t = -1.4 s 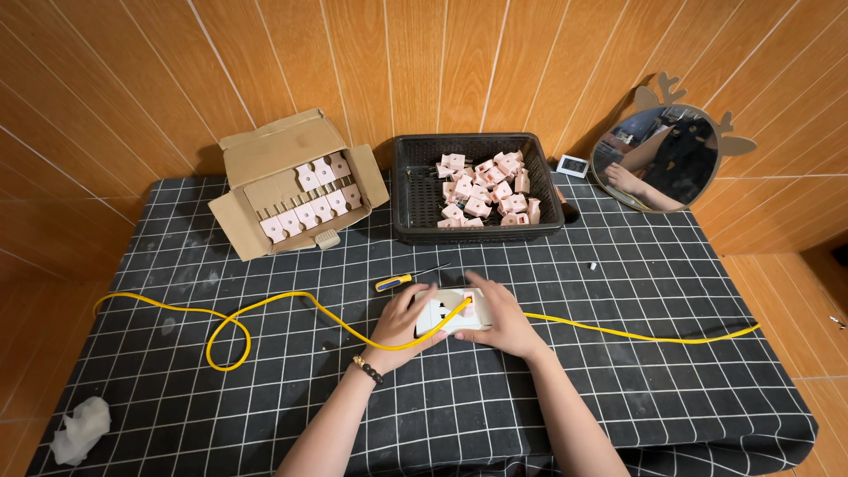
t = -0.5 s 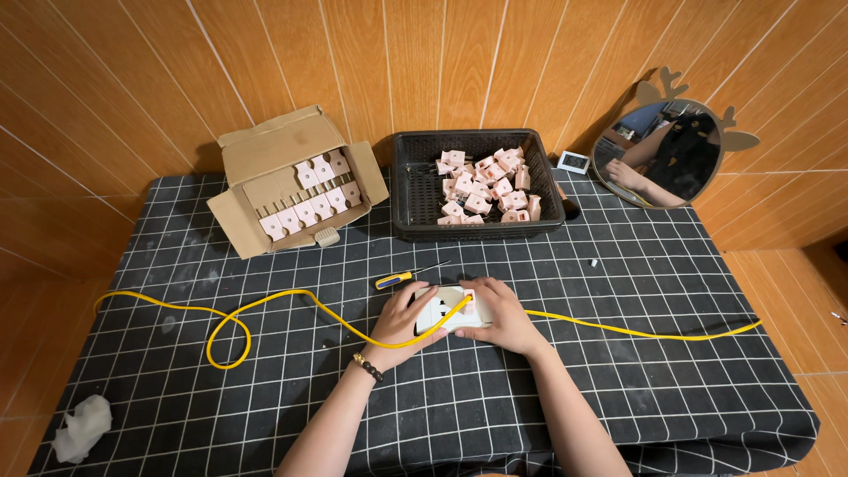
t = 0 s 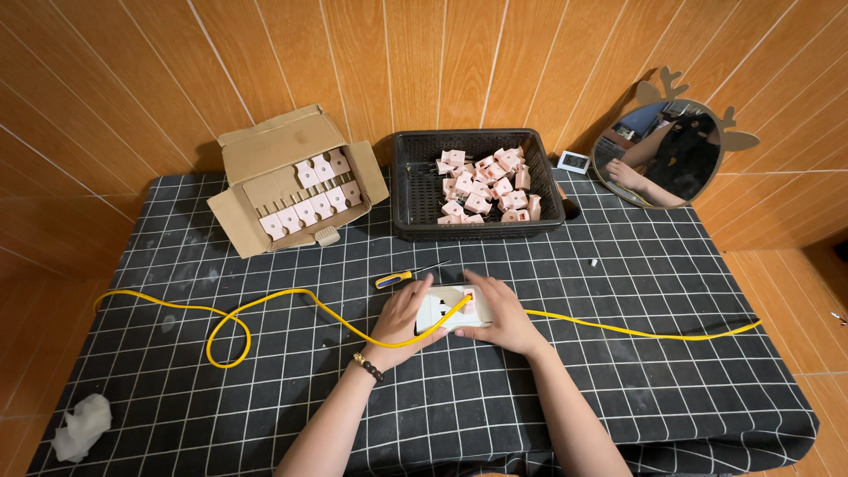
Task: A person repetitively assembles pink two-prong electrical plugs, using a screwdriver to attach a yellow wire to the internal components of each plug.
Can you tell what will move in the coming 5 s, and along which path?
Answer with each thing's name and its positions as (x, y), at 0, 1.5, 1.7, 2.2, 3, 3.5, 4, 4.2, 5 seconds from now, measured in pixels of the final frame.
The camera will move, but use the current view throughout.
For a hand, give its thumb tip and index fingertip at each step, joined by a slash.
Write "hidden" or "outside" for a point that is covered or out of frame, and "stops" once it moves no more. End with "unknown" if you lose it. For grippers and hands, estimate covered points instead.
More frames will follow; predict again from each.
left hand: (448, 329)/(433, 275) (449, 327)/(430, 271) (446, 331)/(436, 284) (447, 331)/(438, 287) (447, 330)/(436, 279) (447, 331)/(439, 286) (450, 329)/(433, 274) (449, 328)/(435, 276) (458, 327)/(456, 291)

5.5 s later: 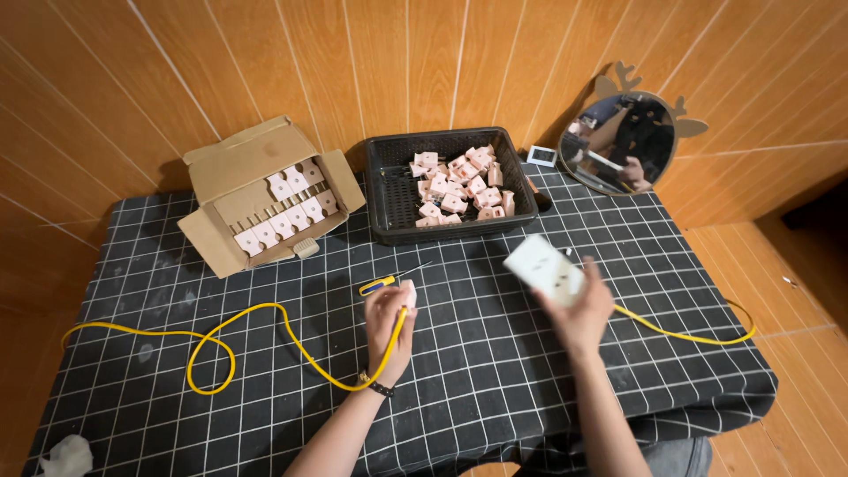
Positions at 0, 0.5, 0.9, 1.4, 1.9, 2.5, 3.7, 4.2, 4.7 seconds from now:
white power strip: (547, 272) (575, 274) stops
yellow and blue screwdriver: (380, 284) (380, 284) (380, 284) (390, 283) (412, 295) (409, 291) (401, 293) (397, 294) (395, 300)
pink plug body: (408, 294) (438, 295) (440, 286) (455, 274) (461, 268) (456, 272) stops
left hand: (411, 309)/(408, 292) (424, 309)/(422, 298) (445, 318)/(439, 319) (386, 295)/(387, 279) (414, 302)/(414, 289) (408, 299)/(413, 290) (400, 297)/(404, 282) (396, 294)/(403, 286) (385, 291)/(397, 294)
right hand: (537, 290)/(589, 255) (484, 290)/(487, 289) (444, 267)/(441, 288) (465, 265)/(445, 262) (471, 256)/(450, 251) (466, 260)/(448, 256) (454, 273)/(456, 258) (451, 276)/(454, 257) (446, 280)/(450, 260)

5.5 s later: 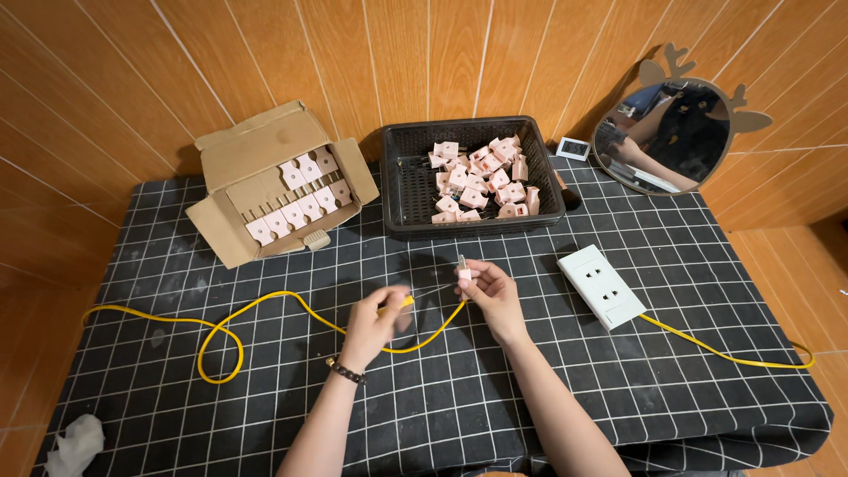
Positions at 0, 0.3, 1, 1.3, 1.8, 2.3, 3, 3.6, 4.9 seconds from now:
yellow and blue screwdriver: (403, 303) (403, 301) (403, 299) (404, 299) (402, 296) (404, 301) (410, 300) (417, 331) (423, 343)
pink plug body: (465, 274) (465, 274) (466, 274) (468, 273) (469, 272) (465, 273) (476, 275) (486, 266) (536, 274)
metal plug prong: hidden hidden hidden hidden hidden hidden hidden (455, 250) (464, 269)
left hand: (400, 295)/(409, 294) (393, 290)/(405, 299) (393, 288)/(406, 296) (396, 289)/(408, 296) (412, 301)/(411, 278) (392, 288)/(405, 294) (409, 300)/(415, 294) (431, 321)/(428, 314) (434, 337)/(436, 327)
right hand: (458, 282)/(462, 261) (459, 281)/(463, 259) (460, 280)/(464, 261) (461, 278)/(467, 258) (462, 278)/(465, 255) (460, 278)/(464, 258) (471, 269)/(473, 267) (484, 264)/(487, 251) (462, 277)/(466, 269)

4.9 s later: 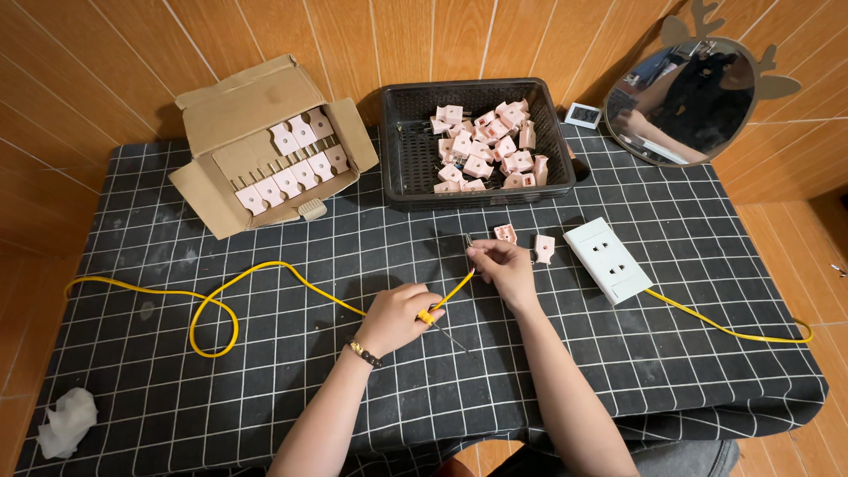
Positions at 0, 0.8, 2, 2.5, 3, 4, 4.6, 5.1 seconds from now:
yellow and blue screwdriver: (427, 318) (412, 274) (409, 275) (415, 280) (432, 304) (409, 273) stops
left hand: (438, 312)/(440, 302) (416, 277)/(419, 265) (411, 277)/(419, 261) (408, 273)/(413, 275) (438, 305)/(440, 291) (412, 275)/(413, 265) (412, 277)/(415, 270) (412, 279)/(419, 257)
right hand: (467, 251)/(471, 242) (485, 243)/(477, 239) (479, 249)/(474, 245) (478, 248)/(473, 244) (481, 247)/(479, 245) (480, 251)/(473, 249) (473, 254)/(469, 252) (473, 251)/(471, 248)

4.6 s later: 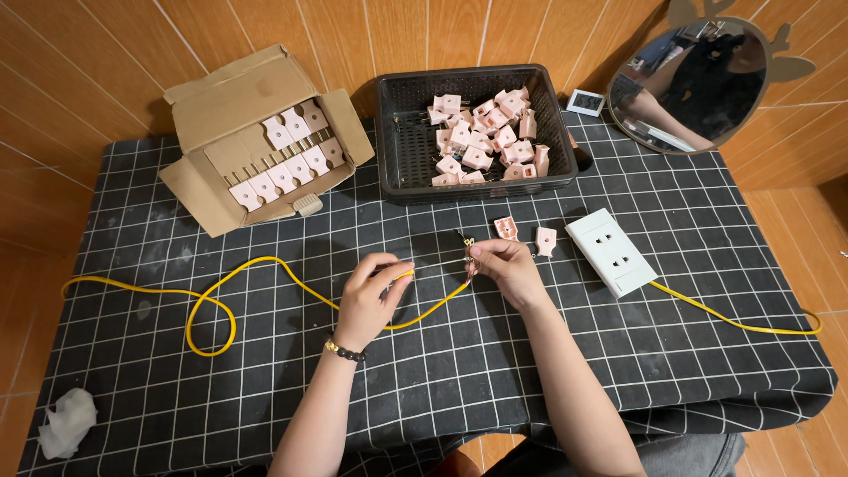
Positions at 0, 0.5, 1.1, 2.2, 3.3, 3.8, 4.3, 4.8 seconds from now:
yellow and blue screwdriver: (405, 273) (407, 275) (408, 277) (374, 275) stops
pink plug body: (546, 240) (546, 240) (546, 240) (546, 240) (493, 244) (450, 279) (443, 292) (443, 292)
metal plug prong: (470, 264) (473, 260) (472, 258) (438, 282) stops
left hand: (409, 274)/(412, 266) (409, 276)/(415, 253) (397, 266)/(408, 277) (434, 288)/(441, 274) (424, 281)/(425, 282) (421, 279)/(424, 279) (425, 286)/(428, 287) (423, 282)/(428, 277)
right hand: (471, 249)/(468, 247) (471, 246)/(470, 243) (471, 245)/(470, 242) (440, 291)/(436, 271) (504, 238)/(495, 226) (443, 283)/(433, 272) (434, 302)/(426, 286) (435, 295)/(424, 285)

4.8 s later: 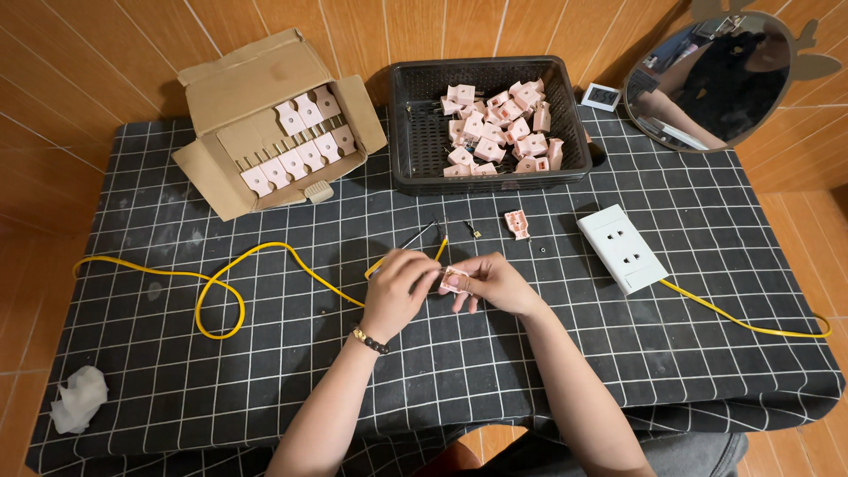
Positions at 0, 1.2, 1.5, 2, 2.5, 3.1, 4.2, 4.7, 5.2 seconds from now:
yellow and blue screwdriver: (382, 262) (425, 264) (424, 264) (420, 260) (418, 260) (421, 260) (424, 265) stops
pink plug body: (454, 280) (493, 233) stops
metal plug prong: (447, 270) (485, 222) stops
left hand: (435, 269)/(440, 265) (431, 265)/(431, 255) (428, 262)/(430, 253) (424, 261)/(423, 256) (422, 261)/(422, 257) (427, 260)/(426, 254) (434, 264)/(431, 259) (434, 263)/(430, 261) (427, 263)/(429, 250)
right hand: (446, 283)/(435, 273) (486, 236)/(487, 220) (482, 238)/(483, 219) (481, 241)/(480, 221) (479, 240)/(479, 223) (483, 242)/(483, 225) stops

